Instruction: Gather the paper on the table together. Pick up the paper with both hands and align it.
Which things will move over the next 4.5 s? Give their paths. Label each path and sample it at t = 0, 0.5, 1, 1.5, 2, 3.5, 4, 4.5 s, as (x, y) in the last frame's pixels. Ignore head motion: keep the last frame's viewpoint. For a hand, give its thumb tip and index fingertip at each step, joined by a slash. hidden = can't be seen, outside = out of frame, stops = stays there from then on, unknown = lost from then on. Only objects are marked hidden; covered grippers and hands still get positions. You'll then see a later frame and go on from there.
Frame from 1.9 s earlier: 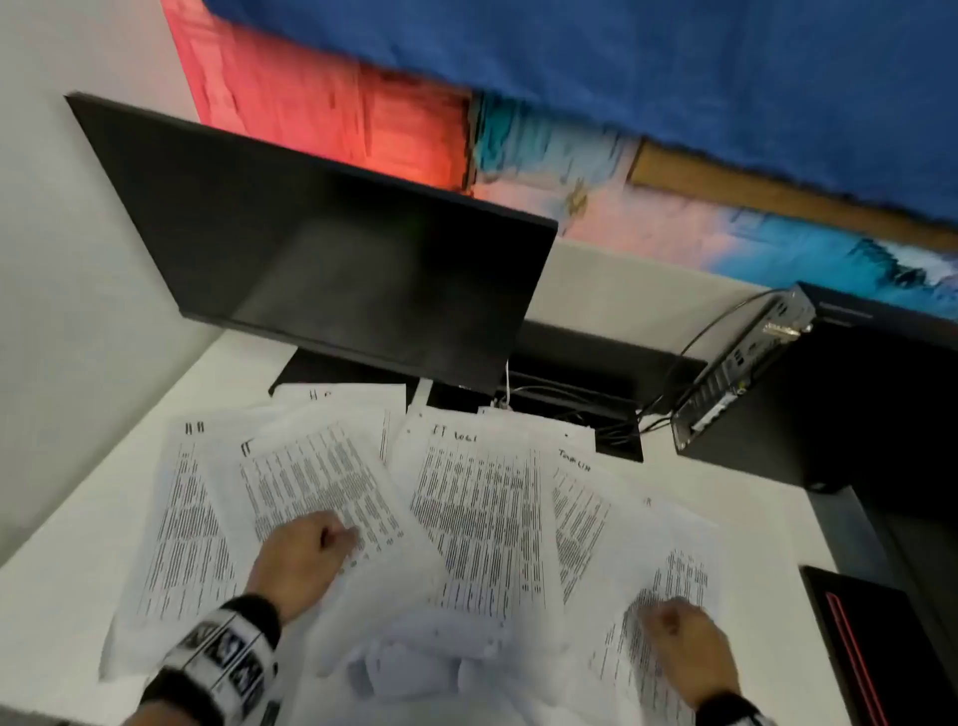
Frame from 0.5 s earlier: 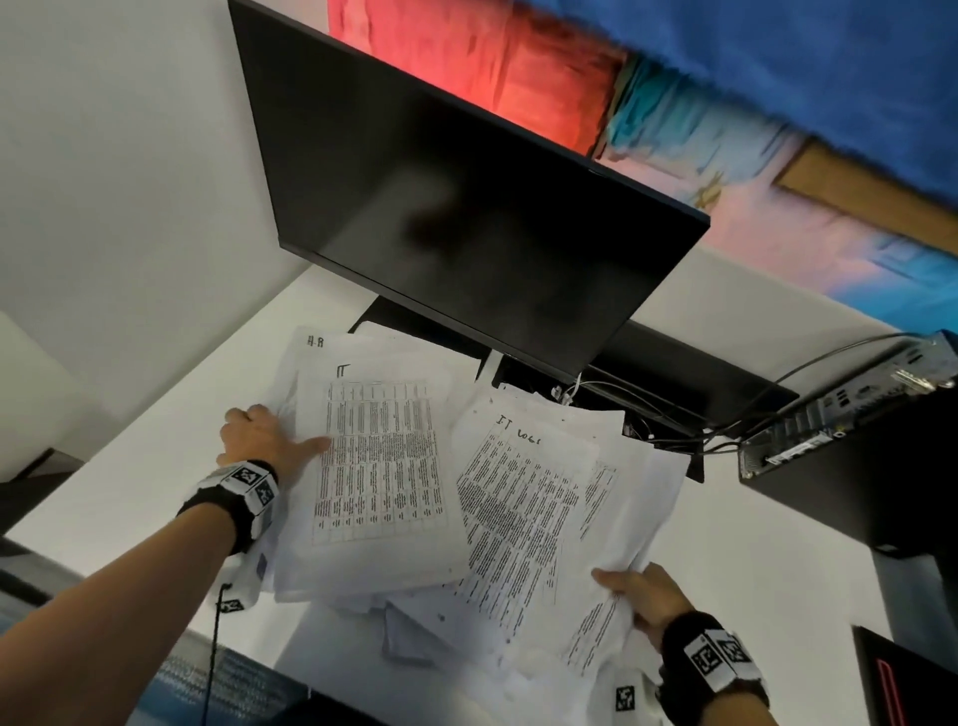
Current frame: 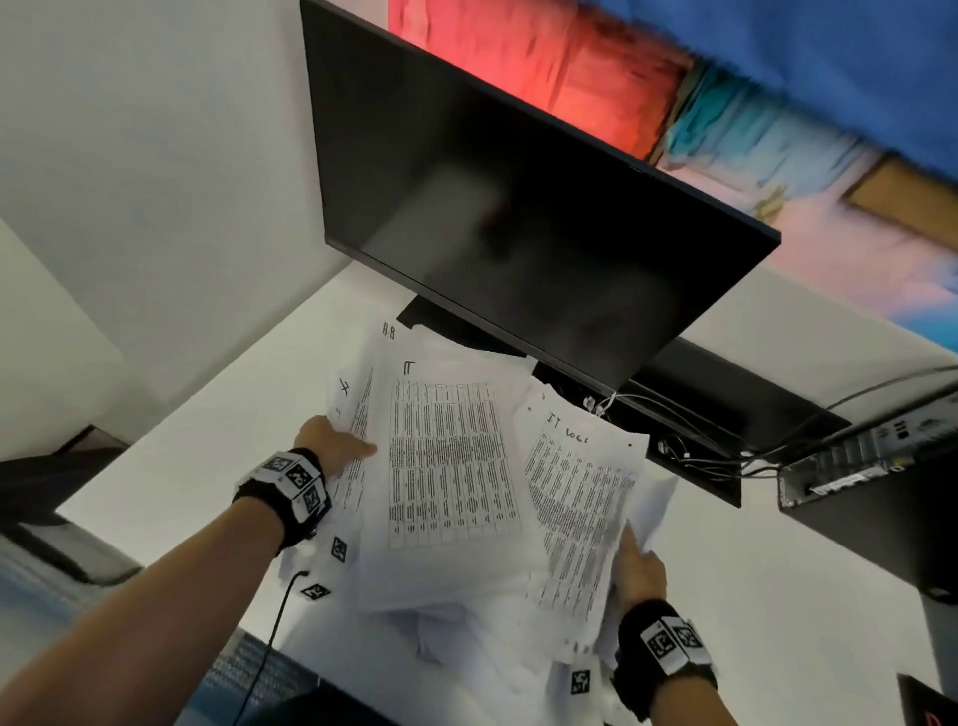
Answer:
stack of printed papers: (479, 494) (475, 497) (566, 518) (501, 496) (502, 525) (540, 330) (508, 359) (550, 387)
left hand: (373, 449)/(351, 445) (358, 459)/(326, 471) (349, 459)/(337, 435) (366, 434)/(336, 453) (436, 499)/(397, 444) (469, 338)/(440, 296) (445, 327)/(432, 305) (353, 285)/(386, 299)
right hand: (621, 516)/(621, 550) (567, 535)/(570, 534) (751, 571)/(770, 591) (559, 525)/(570, 520) (541, 544)/(551, 545) (595, 385)/(600, 357) (561, 445)/(609, 417) (647, 446)/(648, 423)

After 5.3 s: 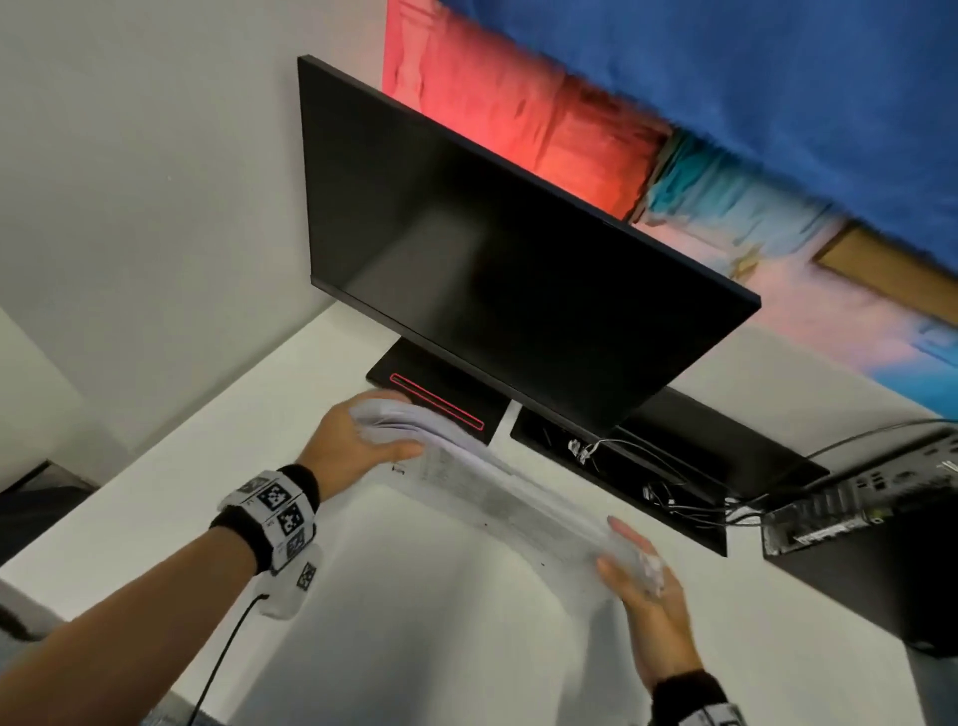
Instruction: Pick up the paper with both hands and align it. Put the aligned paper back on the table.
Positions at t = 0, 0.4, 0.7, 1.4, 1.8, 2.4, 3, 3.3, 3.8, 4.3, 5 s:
stack of printed papers: (509, 497) (528, 456) (510, 473) (511, 468) (507, 460) (514, 454) (528, 453) (523, 450) (529, 458) (527, 460) (537, 449)
left hand: (417, 447)/(410, 409) (432, 394)/(424, 379) (417, 432)/(398, 391) (441, 448)/(427, 423) (415, 377)/(402, 377) (443, 410)/(426, 389) (449, 406)/(421, 384) (449, 415)/(416, 386) (435, 371)/(426, 379) (421, 350)/(422, 364) (466, 408)/(419, 372)
right hand: (613, 516)/(620, 481) (599, 530)/(625, 503) (604, 539)/(616, 522) (575, 529)/(592, 514) (599, 510)/(657, 469) (585, 501)/(596, 484) (601, 513)/(616, 491) (602, 526)/(613, 495) (603, 523)/(615, 497) (670, 468)/(656, 458) (600, 512)/(606, 494)

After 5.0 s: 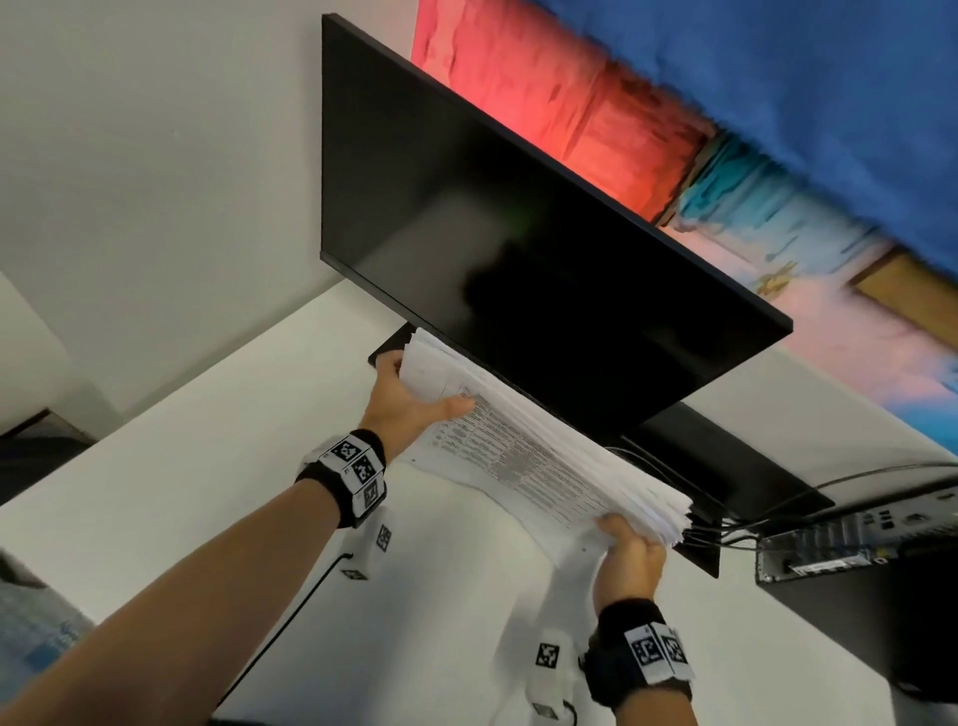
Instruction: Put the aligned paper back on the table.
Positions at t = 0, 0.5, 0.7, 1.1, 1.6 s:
stack of printed papers: (536, 454) (529, 439) (488, 414) (409, 423) (282, 457)
left hand: (467, 404)/(423, 362) (471, 360)/(436, 350) (452, 322)/(400, 308) (315, 361)/(248, 339) (214, 468)/(223, 456)
right hand: (594, 524)/(603, 506) (623, 484)/(689, 453) (593, 492)/(606, 445) (501, 506)/(486, 494) (386, 572)/(381, 582)

